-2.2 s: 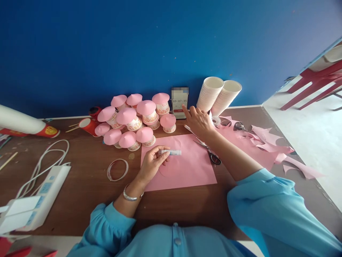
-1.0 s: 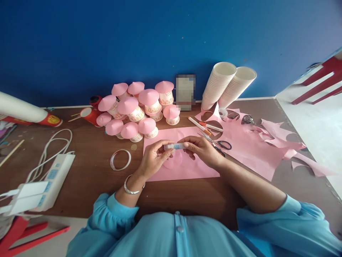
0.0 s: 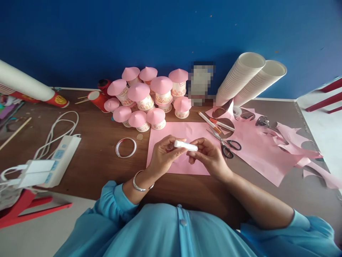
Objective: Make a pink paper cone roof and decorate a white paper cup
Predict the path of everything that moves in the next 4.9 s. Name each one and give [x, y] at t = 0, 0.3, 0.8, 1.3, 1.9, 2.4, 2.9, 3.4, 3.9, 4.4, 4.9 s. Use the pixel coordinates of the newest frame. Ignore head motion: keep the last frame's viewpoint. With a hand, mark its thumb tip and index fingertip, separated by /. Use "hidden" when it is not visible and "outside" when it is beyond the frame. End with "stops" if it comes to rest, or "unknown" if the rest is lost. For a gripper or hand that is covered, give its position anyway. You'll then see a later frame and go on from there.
white and blue glue stick: [185, 146] [184, 150] [184, 150] [185, 149] [185, 148] [194, 145] [187, 146] [187, 145] [184, 146] [186, 146] [199, 139]
left hand: [188, 149]/[185, 145] [189, 154]/[184, 151] [188, 153]/[186, 149] [189, 153]/[186, 149] [188, 153]/[188, 145] [174, 150]/[176, 148] [175, 153]/[177, 147] [185, 157]/[181, 145] [174, 150]/[176, 148] stops
right hand: [189, 153]/[190, 148] [194, 153]/[189, 165] [192, 153]/[186, 160] [194, 154]/[184, 148] [197, 147]/[187, 161] [194, 147]/[192, 145] [187, 148]/[184, 146] [183, 148]/[182, 145] [180, 149]/[180, 148] [184, 148]/[185, 149] [193, 141]/[193, 142]

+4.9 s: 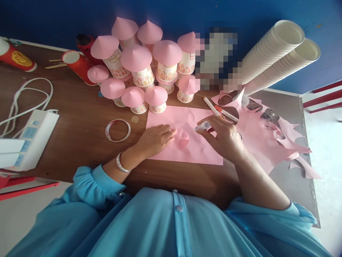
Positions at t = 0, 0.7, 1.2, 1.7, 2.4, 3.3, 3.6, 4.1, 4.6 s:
white and blue glue stick: [204, 126] [189, 130] [185, 129] [195, 126] [195, 127] [185, 130] [202, 127] [202, 127] [186, 136]
round pink paper piece: [180, 138] [180, 138] [180, 139] [180, 138] [179, 138] [180, 139] [180, 138] [181, 140] [184, 145]
left hand: [172, 137]/[175, 132] [171, 136]/[175, 133] [172, 137]/[175, 131] [171, 137]/[175, 131] [171, 137]/[175, 132] [171, 137]/[175, 133] [170, 137]/[175, 131] [182, 137]/[184, 126] [191, 140]/[190, 131]
right hand: [197, 129]/[197, 129] [186, 132]/[187, 133] [183, 132]/[182, 132] [191, 128]/[192, 129] [191, 130]/[191, 131] [183, 133]/[182, 132] [197, 129]/[197, 129] [214, 123]/[199, 127] [205, 133]/[196, 136]

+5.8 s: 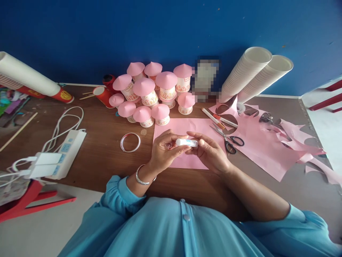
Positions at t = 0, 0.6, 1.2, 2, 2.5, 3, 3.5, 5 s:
white and blue glue stick: [186, 143] [193, 139] [191, 138] [192, 144] [230, 129] stops
round pink paper piece: [185, 150] [185, 150] [185, 150] [185, 150] [173, 138] [181, 139] [185, 140] [186, 137]
left hand: [192, 148]/[189, 139] [191, 146]/[187, 128] [181, 139]/[182, 123] [180, 142]/[187, 126] [174, 145]/[176, 131] [179, 146]/[179, 137] [181, 140]/[181, 135] [183, 134]/[177, 140]
right hand: [199, 142]/[189, 138] [201, 140]/[195, 136] [199, 140]/[196, 135] [194, 148]/[188, 142] [237, 133]/[235, 129] [194, 152]/[196, 146] [194, 151]/[196, 141] [189, 136]/[194, 142]

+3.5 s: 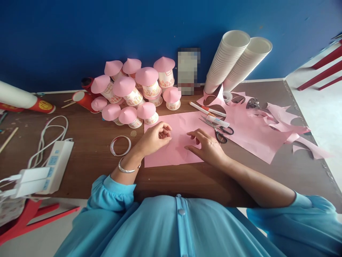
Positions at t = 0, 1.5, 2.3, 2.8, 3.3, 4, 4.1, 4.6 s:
round pink paper piece: [174, 137] [171, 134] [171, 140] [173, 141] stops
left hand: [171, 137]/[170, 132] [169, 131]/[165, 137] [171, 137]/[166, 142] [173, 138]/[166, 144] [172, 135]/[167, 142] stops
right hand: [186, 146]/[187, 136] [174, 132]/[182, 138] [175, 135]/[179, 140] [175, 135]/[180, 140] [175, 137]/[179, 140] [176, 136]/[177, 139] [174, 138]/[175, 140] [174, 139]/[177, 143]

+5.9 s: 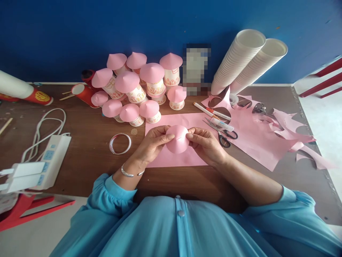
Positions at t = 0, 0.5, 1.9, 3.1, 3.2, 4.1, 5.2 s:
left hand: [174, 134]/[172, 137] [176, 139]/[179, 137] [179, 140]/[181, 141] [181, 140]/[180, 141] [181, 141]/[178, 141] [180, 140]/[181, 137] [182, 142]/[180, 139]
right hand: [187, 135]/[187, 138] [185, 138]/[186, 141] [184, 141]/[182, 142] [182, 144]/[177, 141] [182, 143]/[179, 142] [186, 135]/[186, 140] [181, 140]/[185, 144]

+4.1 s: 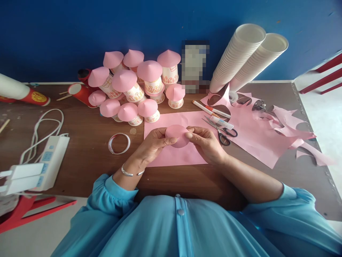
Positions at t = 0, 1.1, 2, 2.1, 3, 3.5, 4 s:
round pink paper piece: [177, 136] [173, 136] [181, 142] [181, 144] [178, 136] [174, 135] [173, 138]
black-handled scissors: [220, 129] [220, 129] [220, 129] [220, 129] [220, 130] [217, 136] [194, 144]
left hand: [179, 139]/[181, 136] [181, 140]/[179, 137] [186, 141]/[174, 144] [189, 144]/[174, 145] [181, 140]/[174, 138] [179, 138]/[173, 135] [178, 137]/[172, 138]
right hand: [185, 133]/[186, 138] [180, 139]/[184, 143] [195, 139]/[194, 136] [183, 140]/[186, 142] [228, 137]/[222, 131] [220, 146]/[213, 135] [201, 160]/[187, 143]

